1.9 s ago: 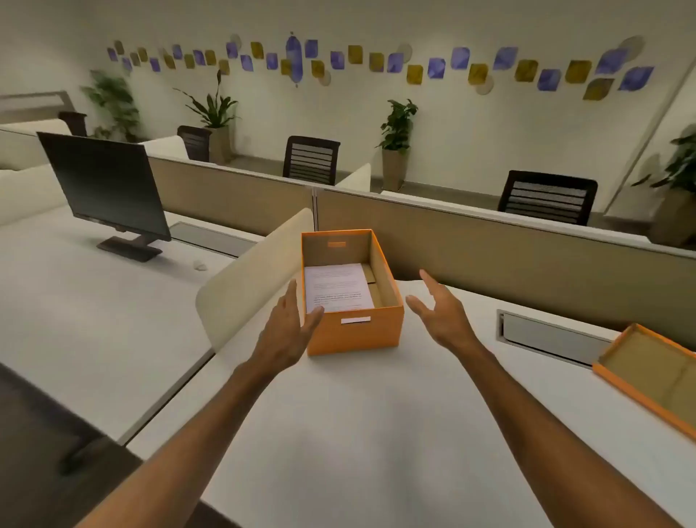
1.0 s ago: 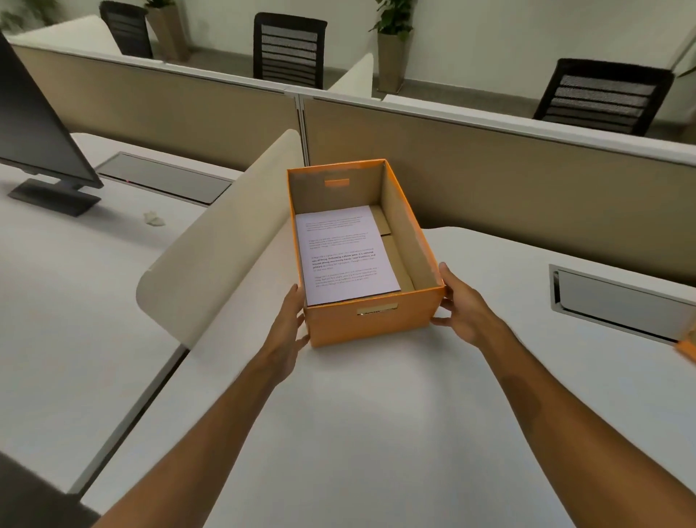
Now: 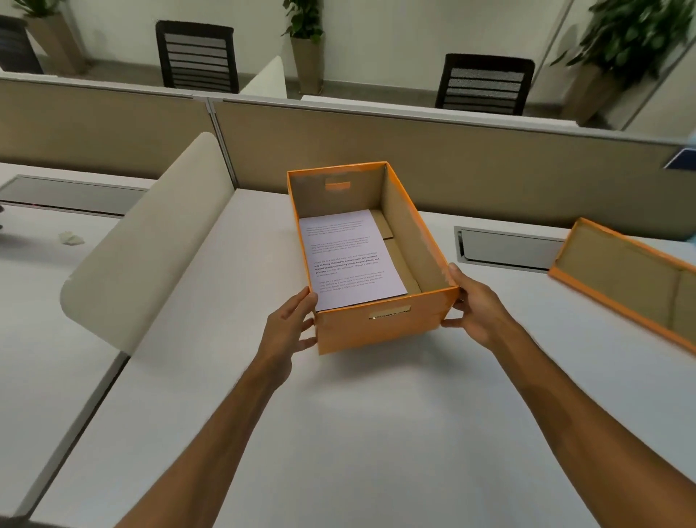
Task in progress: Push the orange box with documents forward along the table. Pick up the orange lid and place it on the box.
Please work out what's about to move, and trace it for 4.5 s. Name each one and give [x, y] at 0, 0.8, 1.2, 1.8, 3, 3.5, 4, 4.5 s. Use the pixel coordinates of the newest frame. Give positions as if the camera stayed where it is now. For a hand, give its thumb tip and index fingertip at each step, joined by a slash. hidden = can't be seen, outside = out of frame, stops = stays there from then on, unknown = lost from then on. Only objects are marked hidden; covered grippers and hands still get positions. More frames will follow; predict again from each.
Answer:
orange box with documents: [368, 259] [489, 352] [487, 384] [481, 382] [405, 364] stops
orange box lid: [633, 280] [633, 280] [633, 280] [633, 280] [633, 280] [633, 280] [633, 280] [600, 286]
left hand: [315, 291]/[314, 286] [475, 454]/[470, 433] [477, 498]/[471, 474] [466, 506]/[451, 476] outside outside outside/[662, 339] outside
right hand: [450, 267]/[435, 274] [683, 466]/[636, 452] outside/[649, 508] outside/[647, 514] outside outside outside outside

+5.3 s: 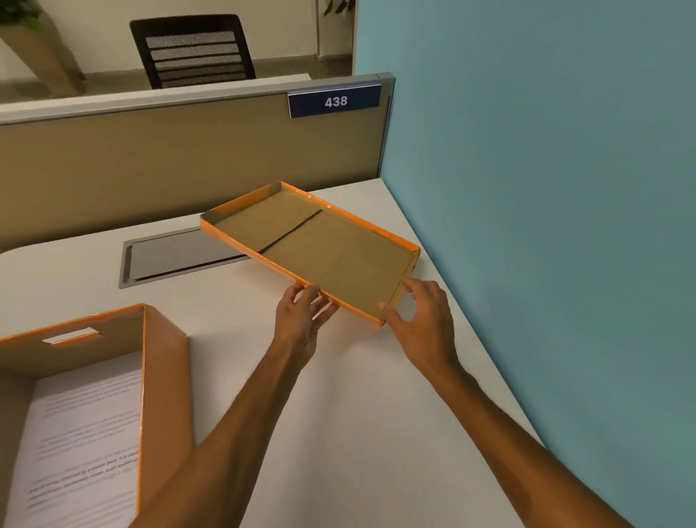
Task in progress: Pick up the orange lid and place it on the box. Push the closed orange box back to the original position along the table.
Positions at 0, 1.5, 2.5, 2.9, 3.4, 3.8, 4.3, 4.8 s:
orange box lid: [313, 248] [229, 304] [33, 472] [47, 474] [58, 473] [68, 467] [102, 452] [123, 459]
left hand: [319, 285]/[319, 281] [56, 493]/[79, 452] outside outside outside outside outside outside
right hand: [381, 304]/[402, 281] [313, 493]/[317, 415] outside outside outside outside/[158, 518] [76, 459]/[124, 398] [88, 384]/[129, 315]

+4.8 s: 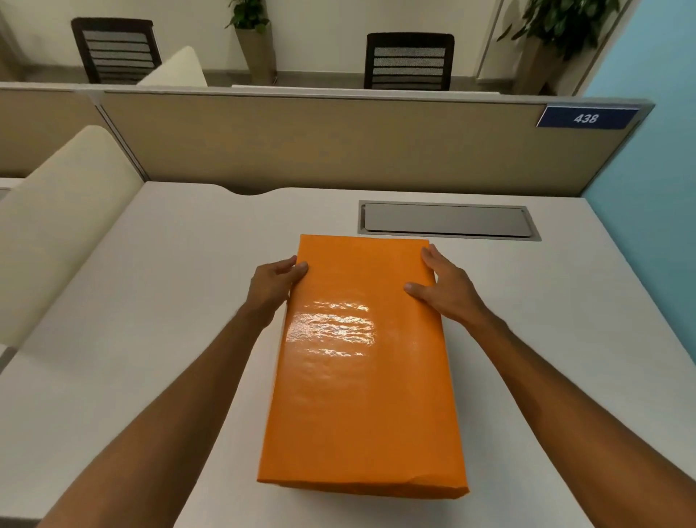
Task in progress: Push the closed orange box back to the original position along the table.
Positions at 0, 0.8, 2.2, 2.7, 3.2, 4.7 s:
orange box with documents: [364, 492] [364, 492] [337, 454] [286, 430] [183, 366] [113, 279]
orange box lid: [364, 354] [365, 351] [328, 325] [266, 305] [176, 256] [119, 197]
left hand: [306, 263]/[295, 258] [296, 286]/[294, 275] [255, 355]/[241, 326] [185, 341]/[181, 319] [93, 280]/[101, 268] [56, 202]/[57, 196]
right hand: [403, 283]/[426, 246] [415, 294]/[434, 267] [401, 358]/[410, 323] [336, 325]/[347, 297] [236, 278]/[260, 259] [167, 212]/[192, 206]

